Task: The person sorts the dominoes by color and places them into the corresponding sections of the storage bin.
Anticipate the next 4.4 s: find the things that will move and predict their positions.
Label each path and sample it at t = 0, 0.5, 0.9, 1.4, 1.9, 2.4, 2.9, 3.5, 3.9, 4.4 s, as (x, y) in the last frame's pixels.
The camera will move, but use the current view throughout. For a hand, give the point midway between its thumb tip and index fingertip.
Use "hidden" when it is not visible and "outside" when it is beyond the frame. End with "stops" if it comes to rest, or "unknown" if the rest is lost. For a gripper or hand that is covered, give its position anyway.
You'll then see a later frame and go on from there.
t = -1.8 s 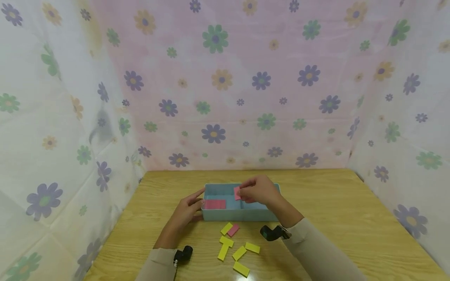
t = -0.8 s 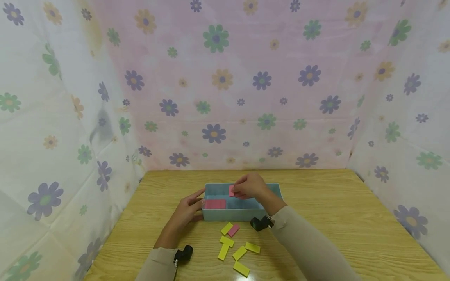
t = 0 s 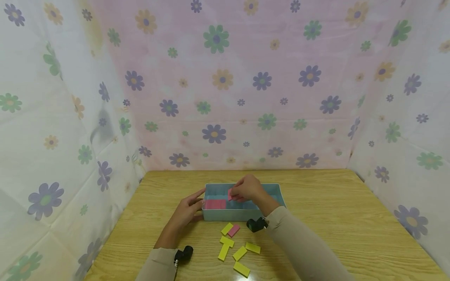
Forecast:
pink domino: (230, 194) (229, 194) (230, 195) (230, 204) stops
right hand: (234, 192) (234, 192) (234, 193) (234, 193) (231, 191) (223, 190) (225, 189) (224, 194) (234, 201) (239, 223)

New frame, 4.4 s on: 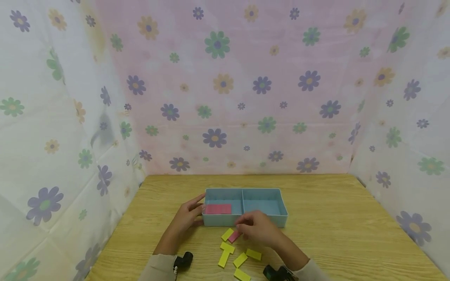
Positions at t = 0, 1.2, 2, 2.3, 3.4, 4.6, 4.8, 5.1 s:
pink domino: (234, 236) (241, 245) (243, 241) (243, 240) (243, 239) (244, 240) (244, 238) (242, 236)
right hand: (239, 227) (244, 244) (246, 245) (245, 243) (246, 241) (248, 239) (248, 238) (246, 235)

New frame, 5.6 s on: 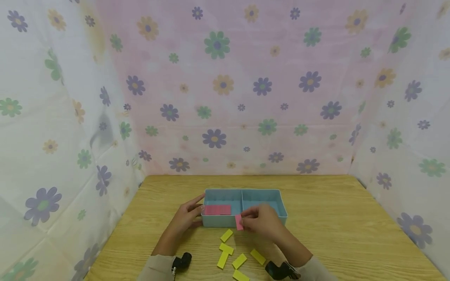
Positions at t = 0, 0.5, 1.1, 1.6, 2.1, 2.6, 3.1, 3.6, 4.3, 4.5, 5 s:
pink domino: (240, 222) (238, 210) (237, 204) (237, 201) (237, 199) (237, 200) (236, 200) (237, 208) (236, 209) stops
right hand: (243, 221) (243, 207) (241, 201) (241, 199) (242, 198) (241, 198) (241, 197) (241, 198) (233, 188) (226, 186) (221, 192)

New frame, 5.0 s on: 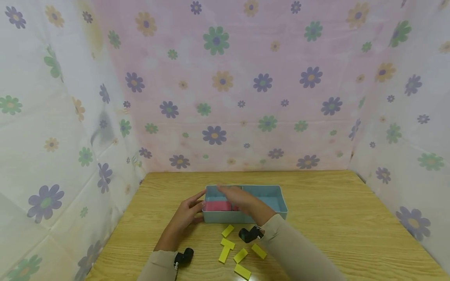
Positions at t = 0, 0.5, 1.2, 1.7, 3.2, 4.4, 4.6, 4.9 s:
left hand: (209, 198) (209, 198) (210, 197) (209, 197) (208, 196) (233, 227) (235, 230) (236, 230)
right hand: (222, 189) (220, 195) (222, 193) (249, 187) (283, 193) stops

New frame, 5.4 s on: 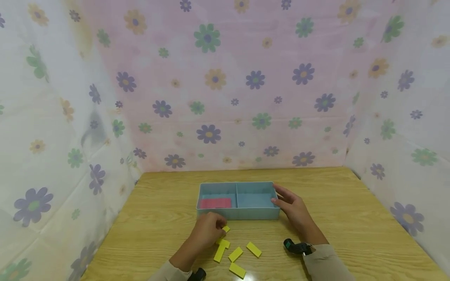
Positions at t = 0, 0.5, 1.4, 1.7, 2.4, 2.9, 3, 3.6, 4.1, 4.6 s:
yellow domino: (224, 229) (225, 231) (239, 222) (242, 216) (254, 197) (262, 190) (263, 190) (266, 191) stops
left hand: (231, 230) (231, 231) (242, 221) (247, 214) (258, 196) (266, 189) (267, 189) (270, 191) stops

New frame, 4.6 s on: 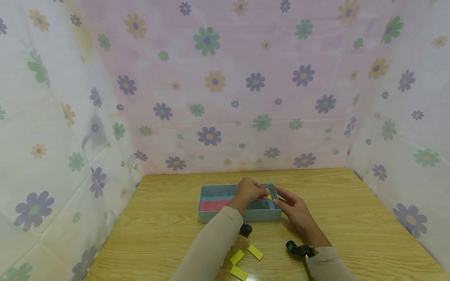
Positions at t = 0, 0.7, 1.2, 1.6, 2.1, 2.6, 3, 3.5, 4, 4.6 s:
yellow domino: (269, 195) (269, 204) stops
left hand: (273, 193) (268, 185) (271, 185) (273, 184) (276, 186) (272, 185) (269, 192) (270, 213) (267, 235) (262, 243)

